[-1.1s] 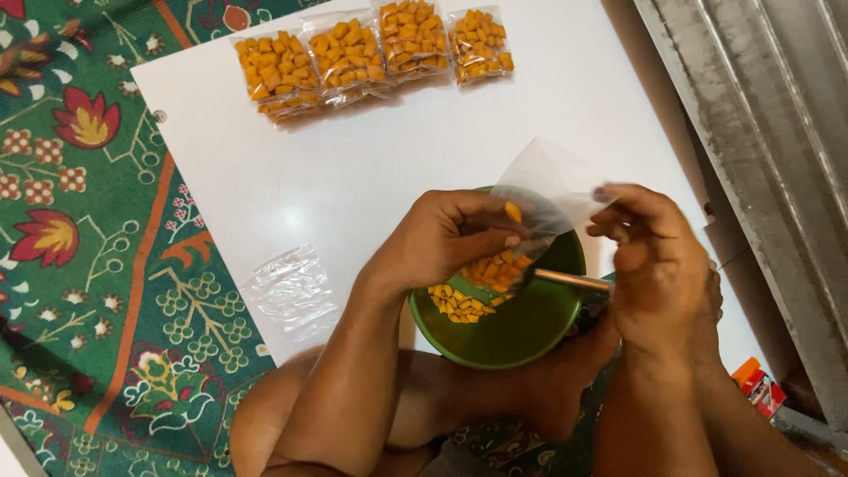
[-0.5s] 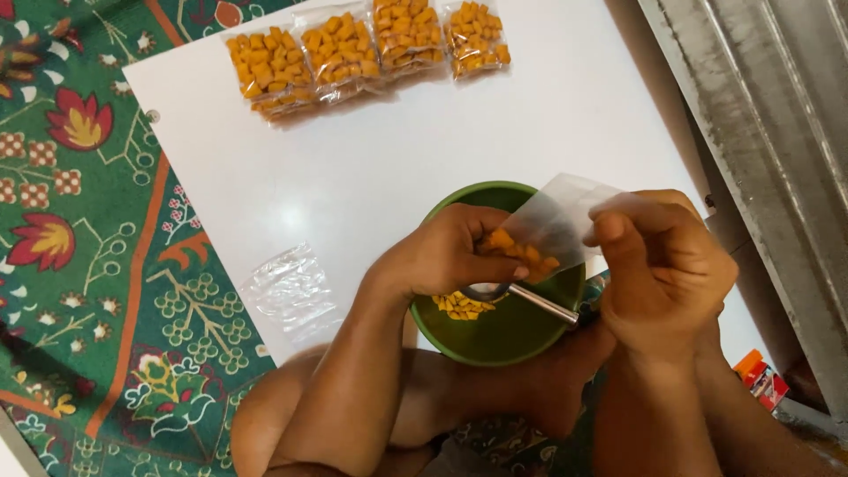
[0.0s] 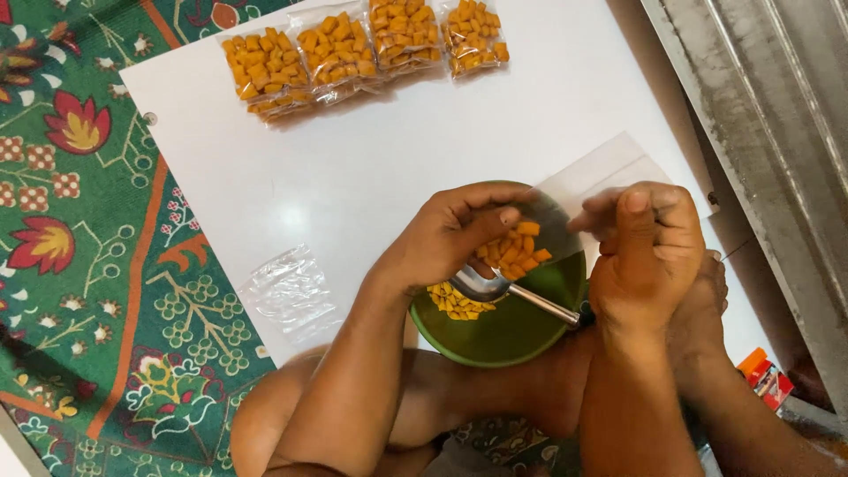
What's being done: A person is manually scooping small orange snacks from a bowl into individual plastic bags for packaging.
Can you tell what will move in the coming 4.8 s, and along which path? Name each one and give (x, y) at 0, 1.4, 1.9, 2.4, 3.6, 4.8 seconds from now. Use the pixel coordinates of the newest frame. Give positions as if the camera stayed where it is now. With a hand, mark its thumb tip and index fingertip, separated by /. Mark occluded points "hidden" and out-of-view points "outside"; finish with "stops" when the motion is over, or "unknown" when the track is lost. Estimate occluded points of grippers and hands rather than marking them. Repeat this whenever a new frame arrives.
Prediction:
clear plastic bag partly filled with orange snacks: (554, 217) (560, 185) (555, 193) (556, 192) (562, 194) (544, 217)
left hand: (513, 219)/(531, 201) (518, 224)/(528, 220) (521, 243)/(531, 225) (516, 236)/(533, 227) (515, 235)/(528, 223) (524, 239)/(526, 244)
right hand: (639, 196)/(626, 201) (553, 216)/(561, 214) (565, 207)/(570, 202) (652, 168)/(680, 123) (636, 197)/(668, 167) (588, 193)/(625, 158)

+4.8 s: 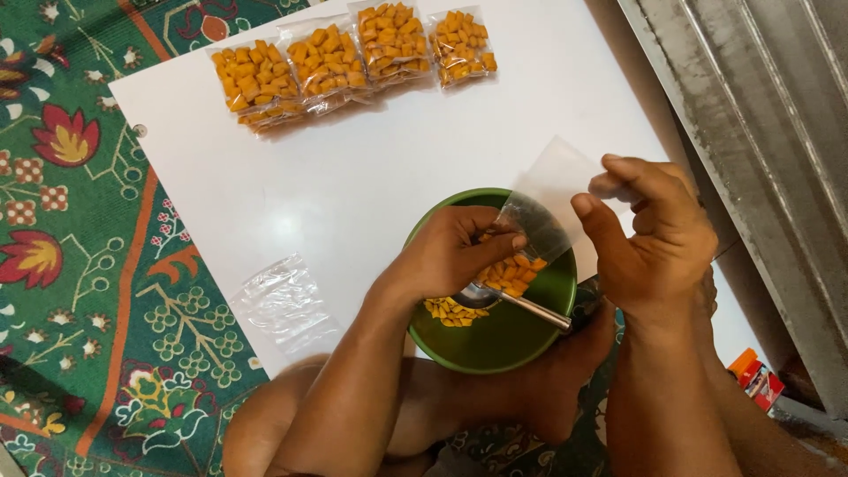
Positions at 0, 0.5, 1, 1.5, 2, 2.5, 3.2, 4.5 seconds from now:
clear plastic bag partly filled with orange snacks: (537, 223) (529, 231) (528, 232) (523, 233) (526, 202) (510, 191) (482, 160) (798, 271)
metal spoon: (509, 299) (509, 299) (509, 299) (509, 299) (509, 299) (492, 293) (510, 249) outside
left hand: (517, 245)/(520, 249) (516, 241)/(523, 235) (513, 232)/(520, 230) (510, 226)/(517, 227) (500, 216)/(510, 213) (492, 200)/(499, 192) (457, 174)/(474, 166) (690, 381)/(660, 280)
right hand: (579, 198)/(613, 164) (574, 204)/(611, 180) (568, 206)/(596, 187) (562, 232)/(576, 221) (633, 238)/(624, 206) (523, 309)/(524, 297) (542, 241)/(572, 217) outside

